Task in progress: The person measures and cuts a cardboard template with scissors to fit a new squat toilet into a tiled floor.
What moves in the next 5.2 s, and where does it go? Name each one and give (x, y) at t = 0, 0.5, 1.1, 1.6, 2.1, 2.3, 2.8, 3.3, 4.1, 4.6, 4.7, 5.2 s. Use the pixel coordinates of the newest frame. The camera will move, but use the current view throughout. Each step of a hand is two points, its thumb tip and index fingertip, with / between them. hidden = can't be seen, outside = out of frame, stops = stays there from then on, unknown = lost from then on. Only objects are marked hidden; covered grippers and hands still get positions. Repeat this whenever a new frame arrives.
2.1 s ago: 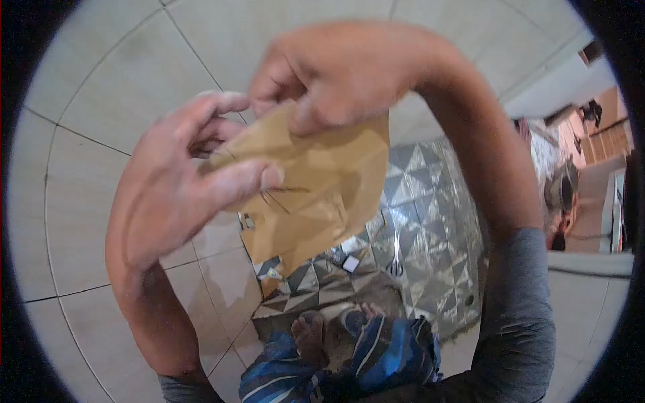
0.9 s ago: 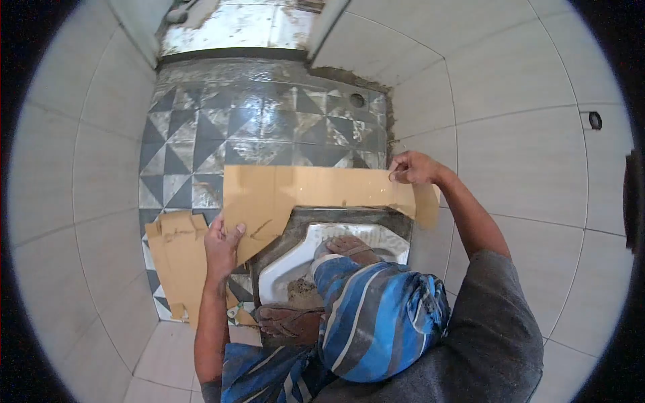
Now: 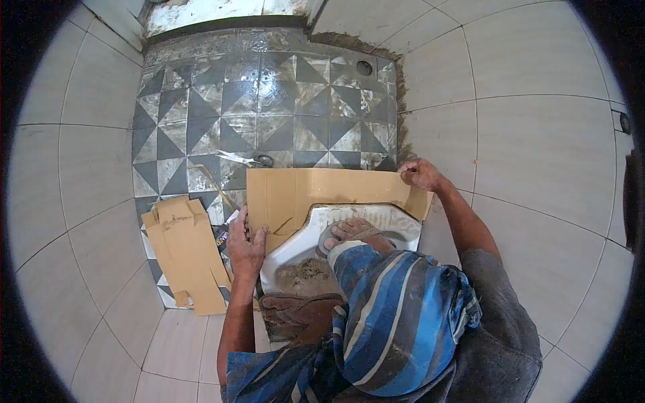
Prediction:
notched cardboard template with black printed side: (333, 186) (344, 188) (342, 187) (312, 188) (314, 188) (311, 189) (313, 189) (315, 188) (311, 190) (344, 187) (344, 187) (338, 187)
left hand: (261, 230)/(245, 208) (264, 232)/(248, 210) (264, 232)/(246, 211) (265, 237)/(241, 226) (250, 243)/(244, 239) (246, 238)/(244, 237) (258, 236)/(247, 237) (258, 234)/(246, 235) (268, 236)/(254, 224) (274, 236)/(243, 204) stops
right hand: (403, 176)/(400, 176) (404, 177)/(399, 176) (398, 174)/(399, 178) (377, 176)/(390, 183) (372, 176)/(391, 182) (371, 177)/(390, 181) (370, 179)/(391, 180) (370, 180)/(390, 180) (388, 178)/(404, 165) (428, 182)/(425, 169) (429, 185)/(425, 169) (417, 194)/(416, 175)

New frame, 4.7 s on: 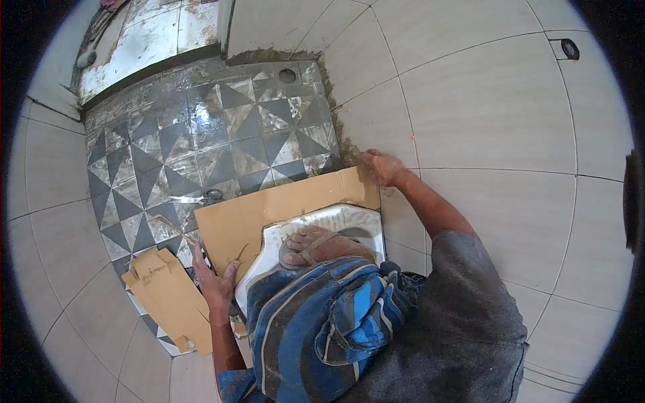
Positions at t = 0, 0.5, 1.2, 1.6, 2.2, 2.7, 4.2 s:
notched cardboard template with black printed side: (285, 201) (282, 202) (282, 202) (281, 204) (276, 203) (275, 204) (257, 212)
left hand: (235, 266)/(197, 244) (235, 266)/(198, 242) (235, 266)/(197, 244) (235, 265)/(198, 242) (226, 255)/(195, 232) (222, 250)/(194, 228) (226, 266)/(205, 262)
right hand: (372, 173)/(364, 159) (364, 185)/(359, 166) (358, 192)/(358, 168) (358, 194)/(358, 167) (344, 192)/(350, 167) (343, 192)/(350, 168) (315, 201)/(325, 174)

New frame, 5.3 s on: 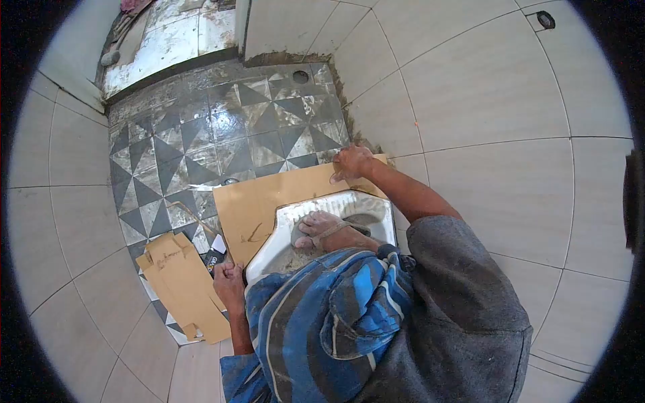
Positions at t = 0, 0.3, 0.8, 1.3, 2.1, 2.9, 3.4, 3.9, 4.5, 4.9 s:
notched cardboard template with black printed side: (292, 185) (296, 186) (294, 186) (295, 185) (292, 187) (249, 157) (194, 204) (141, 243) (150, 244) (147, 250)
left hand: (239, 265)/(231, 268) (241, 273)/(234, 272) (239, 273)/(235, 272) (239, 272)/(236, 271) (239, 272)/(236, 272) (220, 269)/(219, 266) (139, 228)/(145, 207) (141, 246)/(137, 246) (145, 247)/(139, 250) (143, 252)/(134, 257)
right hand: (333, 183)/(337, 161) (348, 178)/(349, 160) (350, 174)/(350, 164) (351, 180)/(350, 163) (349, 182)/(350, 164) (302, 136)/(304, 140) (165, 185)/(163, 192) (224, 184)/(228, 179) (227, 192)/(225, 177) (230, 195)/(225, 182)

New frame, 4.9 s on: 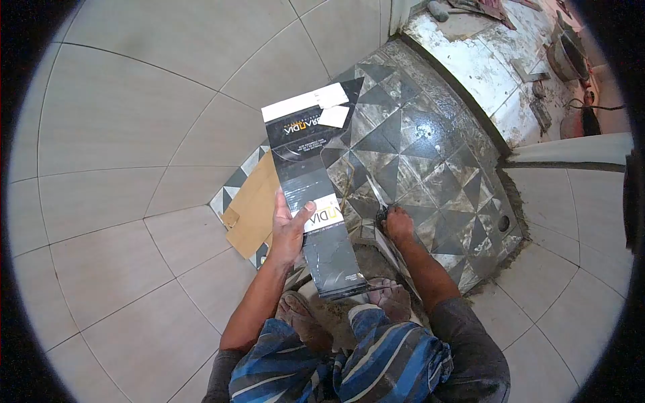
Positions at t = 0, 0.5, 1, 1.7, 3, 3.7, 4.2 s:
notched cardboard template with black printed side: (314, 201) (289, 203) (269, 211) (258, 224) (257, 224) (260, 220) (262, 218)
black-handled scissors: (381, 201) (396, 206) (377, 223) (338, 257) (332, 263) stops
left hand: (312, 203)/(295, 180) (282, 202)/(266, 177) (248, 201)/(237, 175) (239, 211)/(224, 190) (240, 211)/(225, 191) (244, 211)/(230, 191) (246, 209)/(234, 190)
right hand: (384, 222)/(393, 211) (397, 222)/(396, 214) (355, 284)/(343, 260) (346, 289)/(343, 275) (339, 292)/(335, 277) (335, 291)/(339, 277) (338, 280)/(345, 274)

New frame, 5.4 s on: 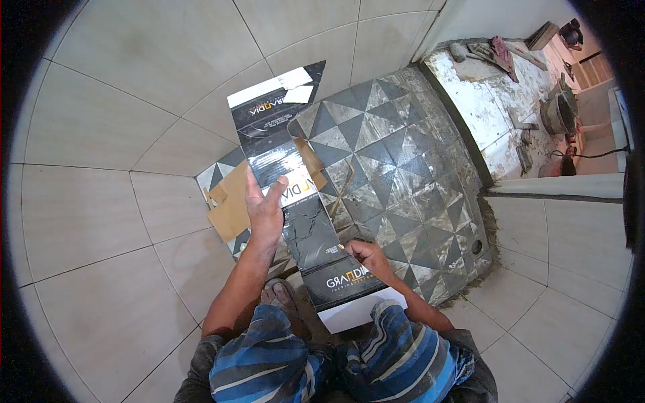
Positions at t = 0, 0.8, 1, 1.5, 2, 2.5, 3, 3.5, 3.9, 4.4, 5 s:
notched cardboard template with black printed side: (292, 191) (296, 193) (298, 194) (299, 193) (301, 194) (302, 195) (305, 195) stops
black-handled scissors: (344, 248) (345, 247) (344, 244) (343, 242) (341, 236) (339, 229) (339, 226) (339, 226) (340, 223) (339, 224) (339, 212)
left hand: (283, 178)/(263, 157) (287, 179)/(265, 160) (289, 180)/(269, 160) (289, 180)/(268, 161) (290, 181)/(271, 160) (293, 183)/(275, 163) (296, 183)/(278, 162) (298, 184)/(278, 162) (300, 184)/(279, 163) (300, 186)/(279, 164) (303, 187)/(284, 164)
right hand: (341, 269)/(351, 261) (338, 258)/(352, 254) (342, 255)/(351, 251) (343, 253)/(351, 250) (344, 248)/(350, 247) (334, 239)/(349, 243) (333, 239)/(345, 243) (335, 239)/(348, 243) (336, 237)/(347, 240) stops

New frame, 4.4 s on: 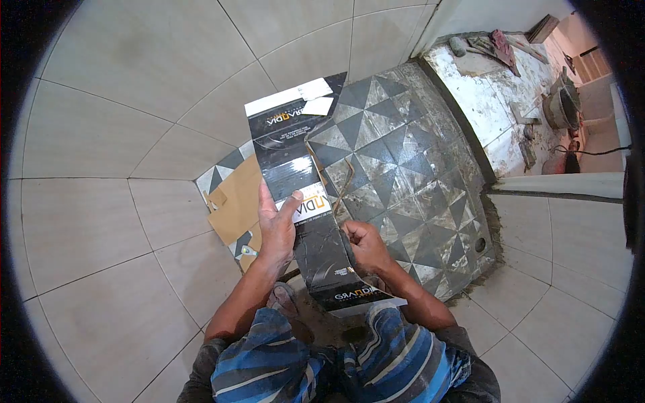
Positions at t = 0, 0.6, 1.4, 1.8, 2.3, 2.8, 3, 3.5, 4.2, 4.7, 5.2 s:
black-handled scissors: (340, 228) (339, 216) (333, 208) (328, 198) (329, 196) (326, 186) (326, 186) (326, 182) (329, 182) (332, 181) (336, 189)
left hand: (298, 192)/(277, 169) (301, 193)/(281, 169) (289, 173)/(284, 161) (292, 174)/(286, 162) (293, 175)/(286, 163) (295, 176)/(287, 163) (296, 176)/(288, 163) (298, 177)/(291, 163) (300, 177)/(292, 163) (304, 178)/(298, 164) (304, 177)/(299, 166)
right hand: (337, 240)/(346, 243) (336, 238)/(346, 242) (334, 248)/(346, 250) (334, 244)/(345, 248) (334, 244)/(346, 248) (332, 240)/(345, 243) (333, 240)/(348, 243) (332, 233)/(345, 237) (333, 233)/(346, 237) (333, 229)/(346, 232) (335, 229)/(347, 230)

